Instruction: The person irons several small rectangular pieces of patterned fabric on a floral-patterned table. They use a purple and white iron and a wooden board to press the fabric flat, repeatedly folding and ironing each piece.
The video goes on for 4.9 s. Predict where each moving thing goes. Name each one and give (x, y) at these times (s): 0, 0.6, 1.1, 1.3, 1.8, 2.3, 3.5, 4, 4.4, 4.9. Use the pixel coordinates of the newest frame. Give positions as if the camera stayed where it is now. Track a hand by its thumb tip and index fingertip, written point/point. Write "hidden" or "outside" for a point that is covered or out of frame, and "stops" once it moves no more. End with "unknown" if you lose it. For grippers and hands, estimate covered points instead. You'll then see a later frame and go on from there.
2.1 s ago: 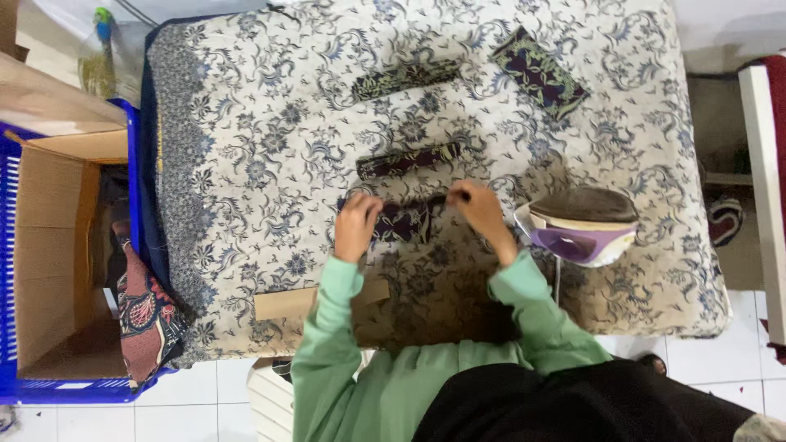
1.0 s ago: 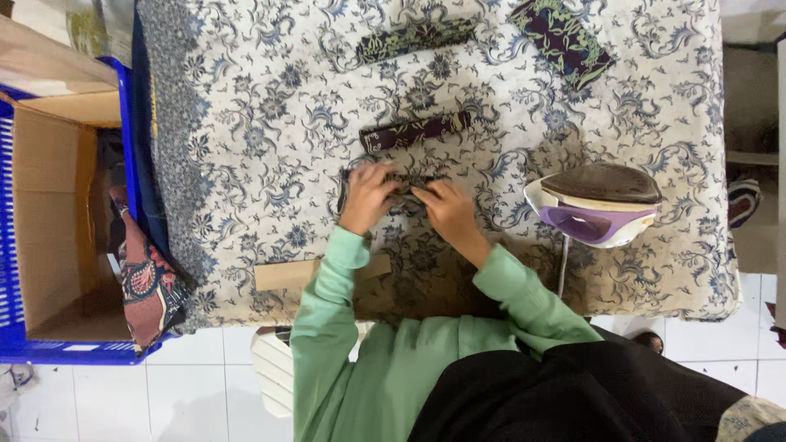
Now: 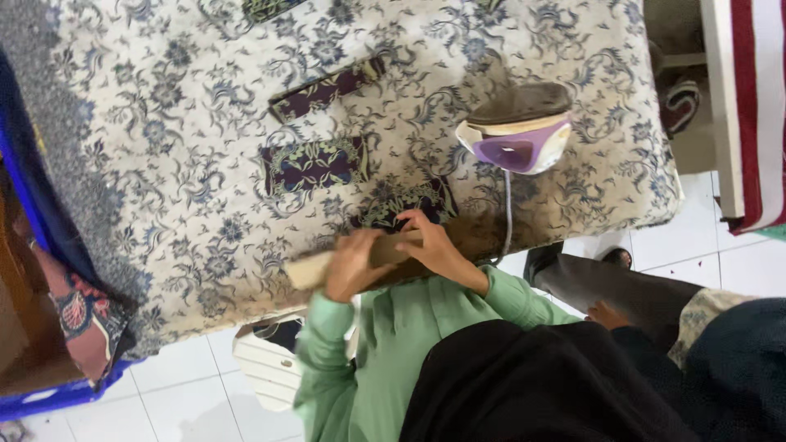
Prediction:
purple and white iron: (517, 130) (517, 130) (517, 130) (517, 130) (517, 130) (517, 130) (497, 123) (474, 162) (442, 185) (405, 204)
flat tan strip board: (359, 257) (408, 218) (410, 214) (409, 215) (409, 214) (415, 216) (427, 211) (424, 218) (403, 233) (475, 182)
purple patterned fabric piece: (405, 206) (402, 212) (402, 212) (402, 212) (405, 215) (412, 218) (419, 215) (423, 228) (413, 237) (413, 225)
left hand: (389, 269)/(377, 235) (359, 236)/(351, 227) (357, 232)/(346, 230) (357, 232)/(346, 229) (373, 227)/(365, 206) (380, 225)/(385, 207) (403, 231)/(398, 206) (407, 240)/(391, 216) (387, 253)/(375, 235) (408, 285)/(411, 268)
right hand: (401, 245)/(405, 214) (425, 235)/(429, 207) (441, 212)/(439, 196) (442, 195)/(435, 179) (448, 194)/(427, 174) (458, 201)/(441, 191) (505, 147)/(525, 110) (444, 203)/(442, 171) (410, 225)/(423, 191) (371, 243)/(375, 216)

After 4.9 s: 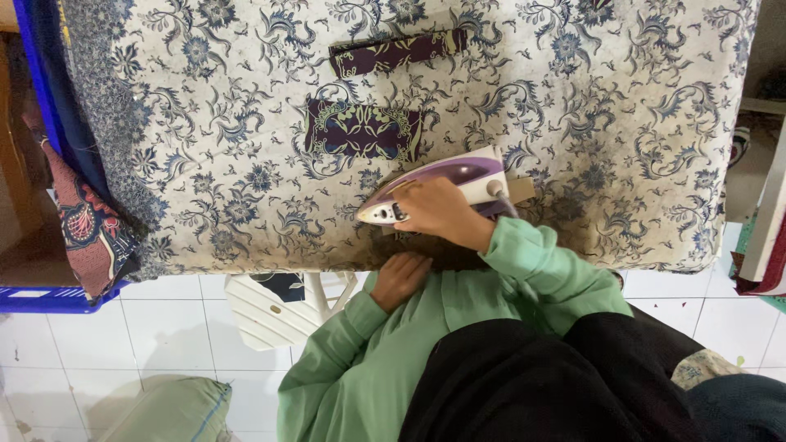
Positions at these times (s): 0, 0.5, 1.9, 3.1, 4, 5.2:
purple and white iron: (440, 193) (528, 158) (593, 137) (547, 198) (484, 210) (458, 195)
flat tan strip board: (521, 190) (453, 210) (456, 204) (453, 191) (459, 184) (439, 191)
purple patterned fabric piece: (440, 215) (442, 203) (450, 197) (439, 198) (435, 185) hidden
left hand: (421, 273)/(428, 258) (435, 234)/(432, 219) (437, 216)/(431, 213) (422, 213)/(417, 186) (390, 199)/(392, 186) (483, 385)/(538, 357)
right hand: (396, 225)/(407, 198) (529, 176)/(548, 145) (479, 207)/(493, 199) (521, 216)/(524, 183) (456, 225)/(459, 194) (448, 175)/(439, 153)

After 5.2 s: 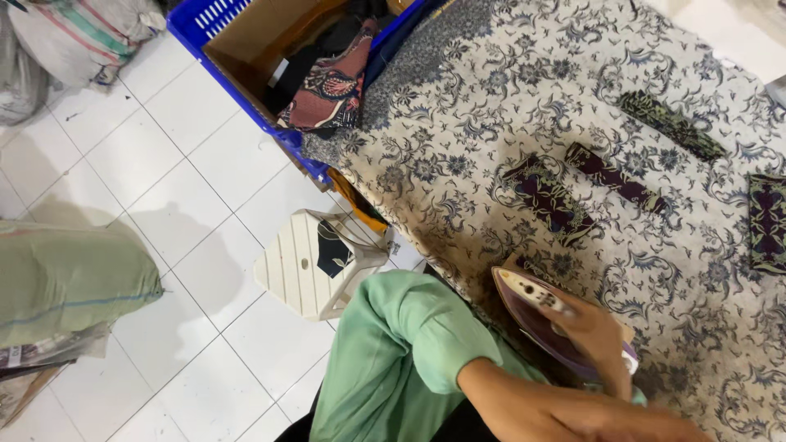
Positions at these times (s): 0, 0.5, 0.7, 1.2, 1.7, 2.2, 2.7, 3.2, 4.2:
purple and white iron: (562, 322) (638, 342) (675, 352) outside stops
flat tan strip board: (571, 303) (571, 303) (571, 303) (571, 303) (560, 314) (439, 219) (448, 222) stops
purple patterned fabric piece: hidden (559, 293) (559, 293) (559, 293) (545, 300) (556, 309) (558, 320) (553, 326) (542, 334)

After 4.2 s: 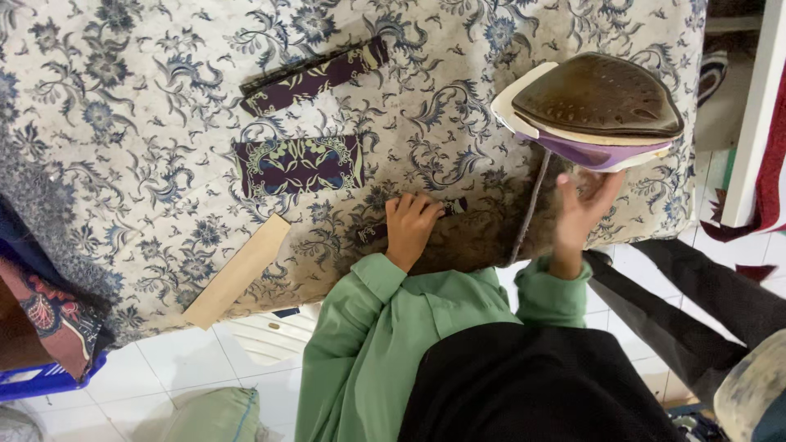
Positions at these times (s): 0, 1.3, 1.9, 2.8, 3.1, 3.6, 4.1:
purple and white iron: (589, 114) (519, 251) (510, 250) (505, 236) (496, 231) (476, 231) (455, 230)
purple patterned fabric piece: (414, 220) (430, 221) (425, 220) (417, 219) (400, 224) (386, 229) (372, 232)
left hand: (441, 211)/(438, 206) (423, 219)/(414, 220) (416, 221)/(407, 221) (415, 216)/(408, 220) (389, 225)/(382, 224) (377, 226)/(370, 222) (368, 225)/(358, 216)
right hand: (559, 178)/(607, 158) (503, 271)/(518, 237) (495, 269)/(507, 233) (492, 264)/(494, 224) (483, 260)/(484, 218) (462, 261)/(461, 220) (444, 258)/(442, 218)

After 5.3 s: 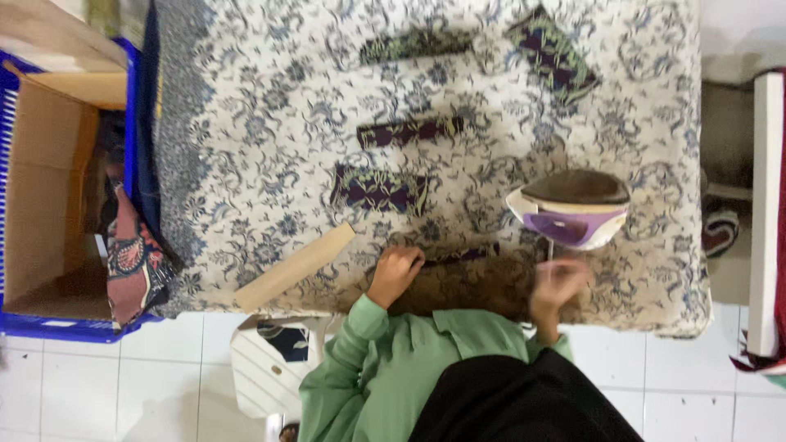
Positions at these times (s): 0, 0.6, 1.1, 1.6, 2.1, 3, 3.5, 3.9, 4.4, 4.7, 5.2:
flat tan strip board: (295, 266) (295, 266) (295, 266) (295, 266) (293, 263) (434, 268) (439, 270) (440, 271) (441, 275) (448, 274) (448, 274)
purple patterned fabric piece: (452, 255) (414, 130) stops
purple patterned fabric piece: (381, 189) (381, 189) (389, 191) (408, 223) (431, 264) (433, 268) (433, 268) (433, 268) (431, 272) (443, 276) (444, 276)
left hand: (421, 263)/(419, 259) (383, 129)/(379, 126) (385, 166)/(382, 154) (385, 213)/(382, 204) (317, 242)/(299, 227) (388, 266)/(381, 256) (379, 262)/(372, 254) (379, 262)/(370, 258) (380, 264)/(374, 259) (423, 268)/(437, 252) (423, 274)/(427, 254)
right hand: (545, 258)/(558, 247) (444, 120)/(453, 103) (400, 179)/(409, 173) (441, 209)/(451, 196) (452, 284)/(459, 255) (484, 260)/(493, 244) (461, 291)/(469, 266) (465, 292)/(472, 270) (481, 270)/(481, 252) (486, 275)/(477, 257) (481, 270)/(482, 252)

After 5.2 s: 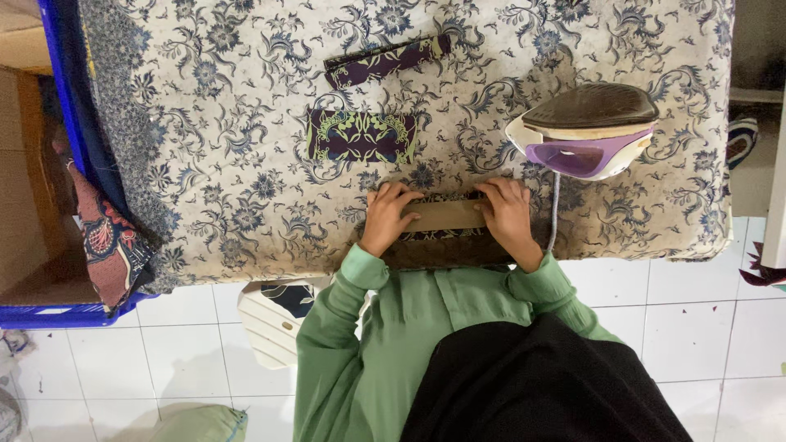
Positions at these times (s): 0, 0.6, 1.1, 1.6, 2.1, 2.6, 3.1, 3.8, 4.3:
purple and white iron: (583, 134) (583, 134) (583, 134) (584, 133) (523, 180) (474, 183) (426, 195) (573, 243) (557, 253)
flat tan strip board: (443, 215) (444, 216) (442, 217) (442, 217) (444, 220) (432, 225) (394, 229) (445, 215) (444, 212)
purple patterned fabric piece: (438, 217) (440, 219) (441, 217) (439, 217) (440, 221) (438, 235) (420, 236) (437, 203) (437, 203)
left hand: (417, 217)/(419, 196) (413, 215)/(425, 198) (414, 224)/(425, 198) (428, 228)/(430, 202) (431, 229)/(433, 203) (405, 238)/(397, 215) (417, 264)/(420, 252) (434, 228)/(433, 226) (426, 221)/(429, 223)
right hand: (478, 206)/(479, 186) (481, 208)/(472, 196) (473, 220)/(475, 200) (566, 174)/(607, 153) (501, 195)/(502, 162) (458, 212)/(457, 184) (409, 222)/(409, 195) (558, 242)/(559, 208) (529, 260)/(527, 230)

